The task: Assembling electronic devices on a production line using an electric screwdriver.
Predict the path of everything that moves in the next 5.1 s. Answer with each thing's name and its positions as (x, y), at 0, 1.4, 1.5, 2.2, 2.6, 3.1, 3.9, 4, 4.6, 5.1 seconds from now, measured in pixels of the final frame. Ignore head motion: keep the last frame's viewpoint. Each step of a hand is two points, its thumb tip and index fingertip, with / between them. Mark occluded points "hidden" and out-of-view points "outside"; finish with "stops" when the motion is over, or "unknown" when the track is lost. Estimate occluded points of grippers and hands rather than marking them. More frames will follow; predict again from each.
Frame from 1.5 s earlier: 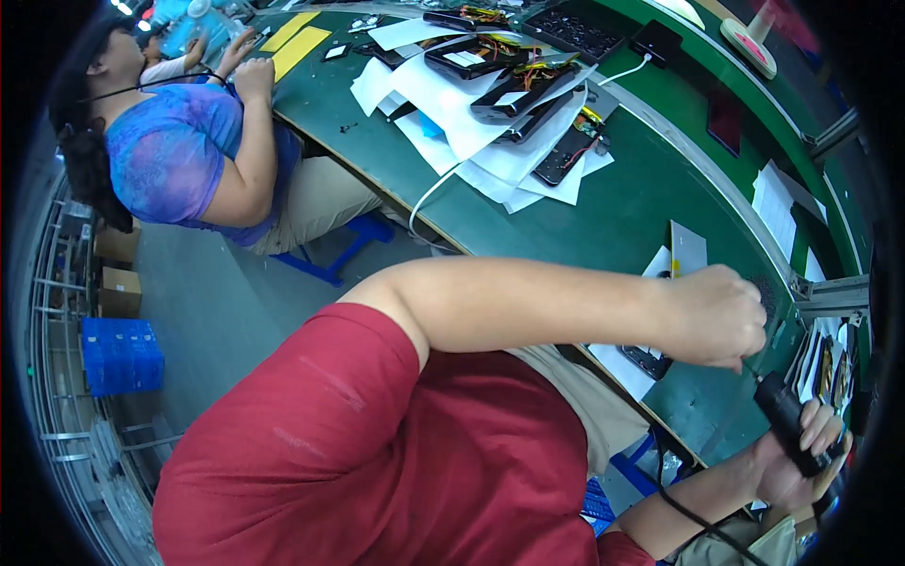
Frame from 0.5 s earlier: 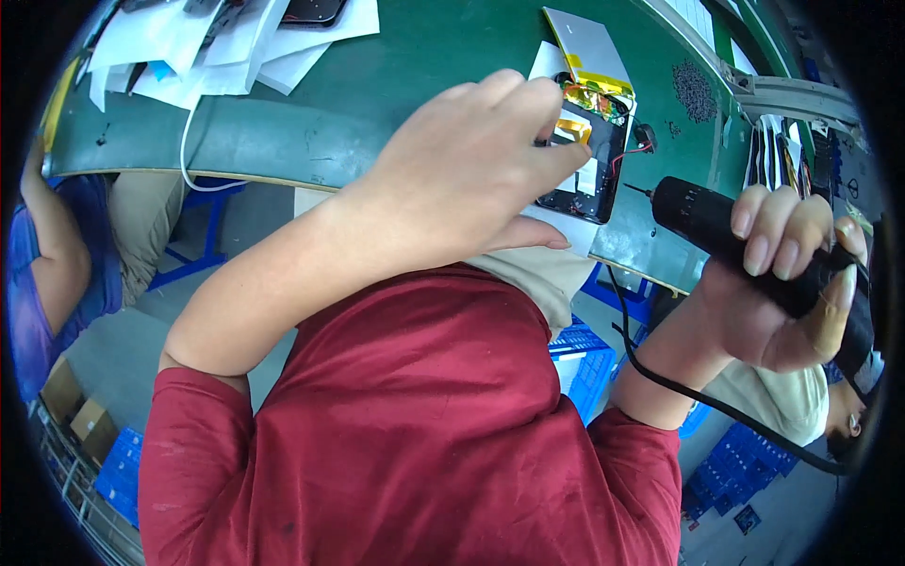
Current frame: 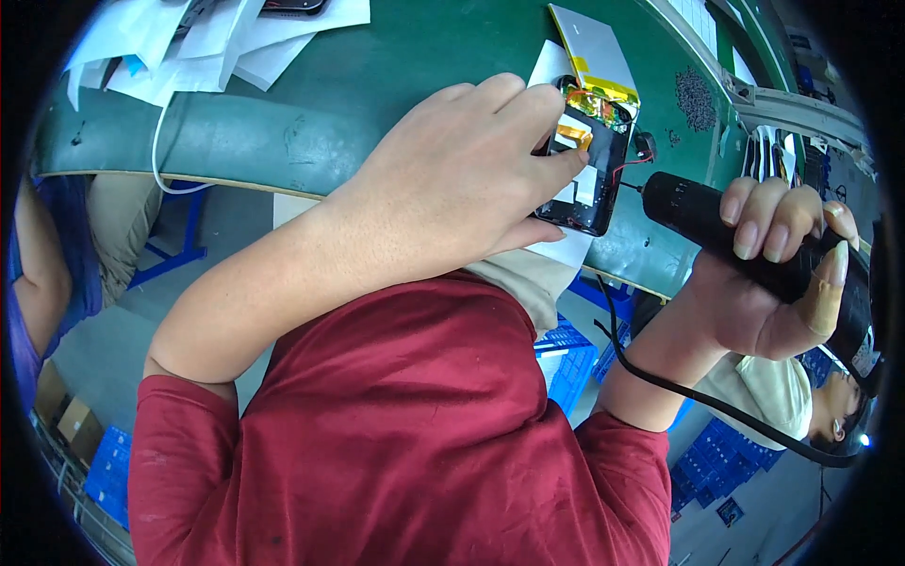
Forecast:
black corded electric screwdriver: (756, 248) (787, 302) (787, 250) (791, 233) (789, 238) (775, 275) (733, 289) (737, 301) (734, 474) (694, 444)
open phone with attached battery: (587, 158) (586, 158) (578, 153) (586, 206) (586, 206) (586, 206) (588, 139) (586, 133) (577, 189) (568, 184)
left hand: (537, 230)/(564, 162) (532, 238)/(583, 167) (528, 229)/(571, 157) (678, 170)/(690, 139) (687, 160)/(685, 146) (656, 199)/(654, 170) (532, 209)/(566, 135) (531, 208)/(549, 142) (540, 202)/(543, 134) (540, 201)/(524, 138)
right hand: (833, 289)/(831, 211) (836, 369)/(856, 309) (831, 270)/(825, 233) (847, 273)/(849, 233) (841, 283)/(842, 247) (839, 386)/(832, 323) (813, 277)/(806, 175) (796, 219)/(770, 136) (652, 107)/(672, 134) (763, 197)/(765, 156)

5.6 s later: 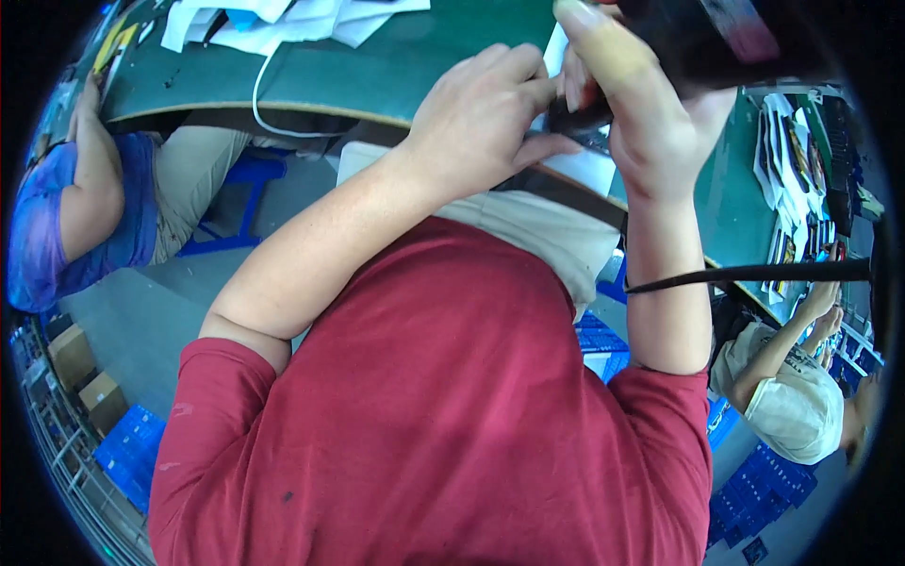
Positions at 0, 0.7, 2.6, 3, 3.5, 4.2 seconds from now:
black corded electric screwdriver: (693, 50) (734, 173) (701, 149) stops
open phone with attached battery: (591, 133) (610, 99) (603, 93) (600, 98) (599, 98) (663, 122)
left hand: (568, 149)/(561, 95) (574, 146)/(559, 105) (582, 140)/(574, 77) (587, 147)/(578, 76) (590, 130)/(582, 62) (610, 101)/(634, 78)
right hand: (609, 26)/(613, 32) (720, 143)/(746, 152) (648, 92)/(646, 99) (652, 92)/(651, 100) (648, 92)/(652, 105) (635, 140)/(635, 135)

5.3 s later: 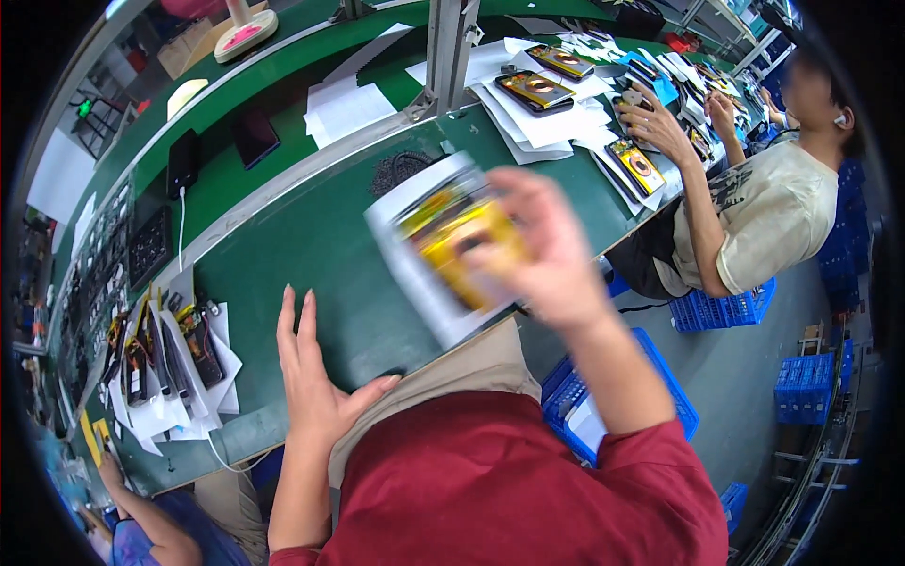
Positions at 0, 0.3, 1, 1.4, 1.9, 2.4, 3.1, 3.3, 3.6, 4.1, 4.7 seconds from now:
open phone with attached battery: (460, 241) (640, 153) (628, 165) stops
white paper sheet: (424, 276) (638, 185) (619, 195) stops
open phone with attached battery: (137, 365) (137, 365) (137, 365) (164, 356) (185, 318) (359, 327) (344, 332) (348, 332) (357, 326) (346, 331) (343, 335)
white paper sheet: hidden hidden (156, 436) (174, 410) (205, 386) (373, 385) stops
left hand: (394, 376)/(307, 292) (398, 369)/(328, 288) (243, 400)/(186, 398) (207, 397)/(167, 387) (205, 410)/(162, 391) (372, 421)/(355, 386) (377, 408)/(371, 398) (356, 383)/(330, 361) (338, 302)/(288, 248) (328, 306)/(288, 244) (336, 298)/(292, 241)
right hand: (469, 261)/(491, 171) (639, 145)/(640, 121) (206, 320)/(220, 312) (157, 330)/(183, 319) (177, 270)/(195, 275) (368, 287)/(385, 287) (380, 353)/(386, 340) (378, 289)/(375, 273) (360, 289)/(341, 268) (354, 274)/(350, 265) (351, 288)/(349, 275)

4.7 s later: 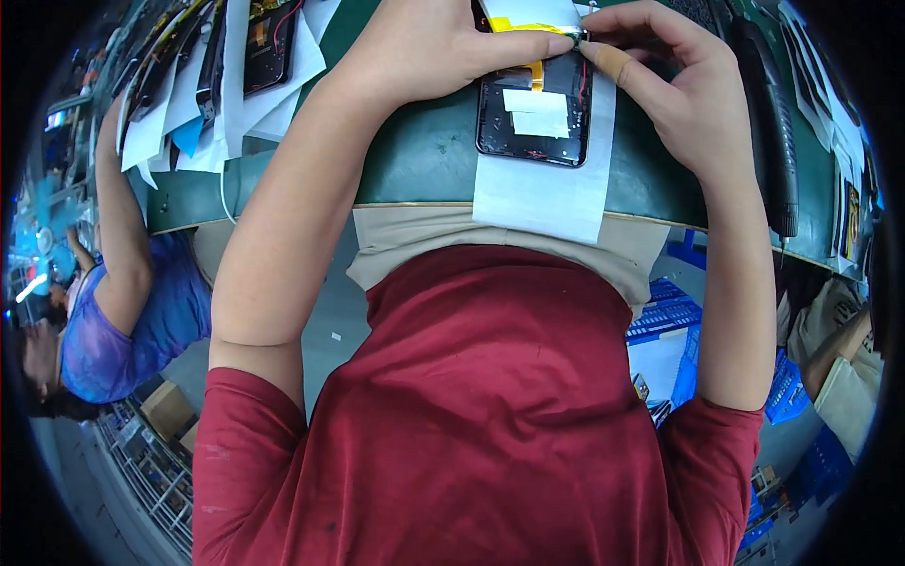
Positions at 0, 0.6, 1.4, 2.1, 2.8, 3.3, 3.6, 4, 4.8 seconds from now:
left hand: (554, 46)/outside (554, 63)/outside (527, 72)/outside unknown
right hand: (588, 49)/(591, 34) (576, 45)/(574, 29) (583, 68)/(585, 46) (630, 22)/(639, 23) (637, 19)/(644, 22) (629, 15)/(638, 22) (608, 6)/(618, 2) (534, 258)/(543, 256) (506, 202)/(510, 197)

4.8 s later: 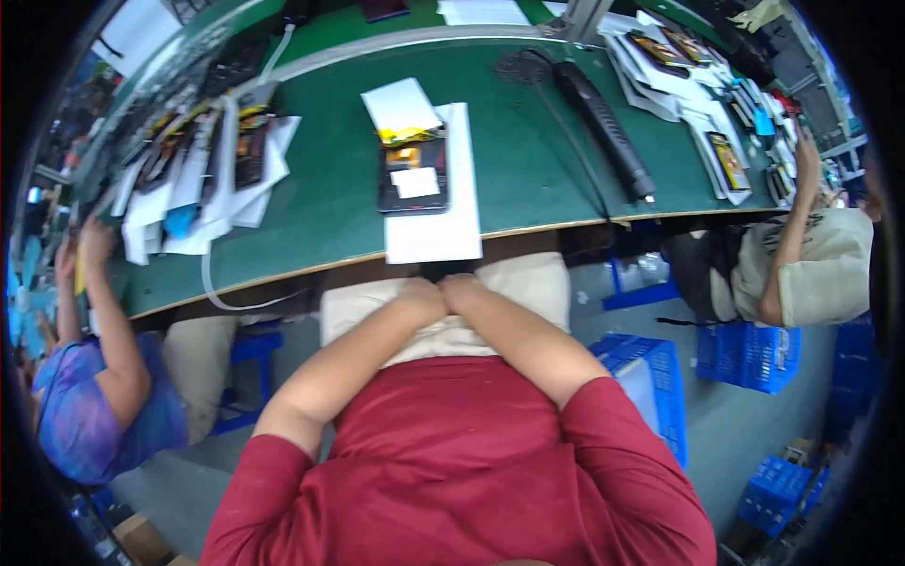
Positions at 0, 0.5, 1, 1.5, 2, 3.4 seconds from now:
left hand: (439, 302)/(432, 304) (464, 302)/(461, 295) (450, 288)/(438, 285) (426, 294)/(416, 293) (435, 301)/(431, 301) (439, 288)/(439, 284)

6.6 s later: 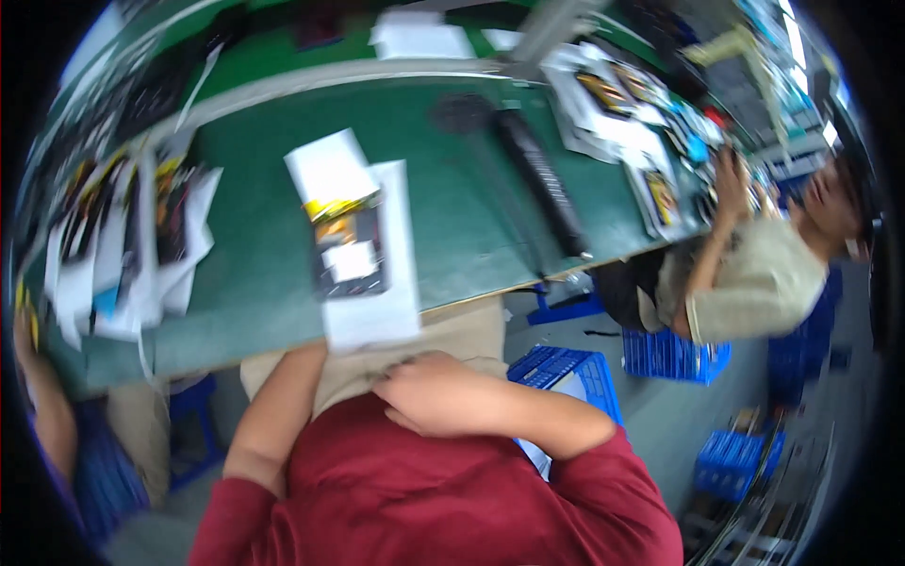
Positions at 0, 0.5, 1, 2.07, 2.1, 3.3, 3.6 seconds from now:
open phone with attached battery: (349, 250) (399, 212) (405, 202) (669, 170) stops
white paper sheet: (373, 317) (406, 156) (441, 279) (671, 192) (666, 191) (677, 195) (677, 195)
right hand: (392, 410)/(391, 394) (381, 241)/(404, 192) (395, 242)/(441, 175) (656, 178)/(676, 172) (656, 178)/(677, 176) (379, 330)/(373, 324) (381, 329)/(380, 327)

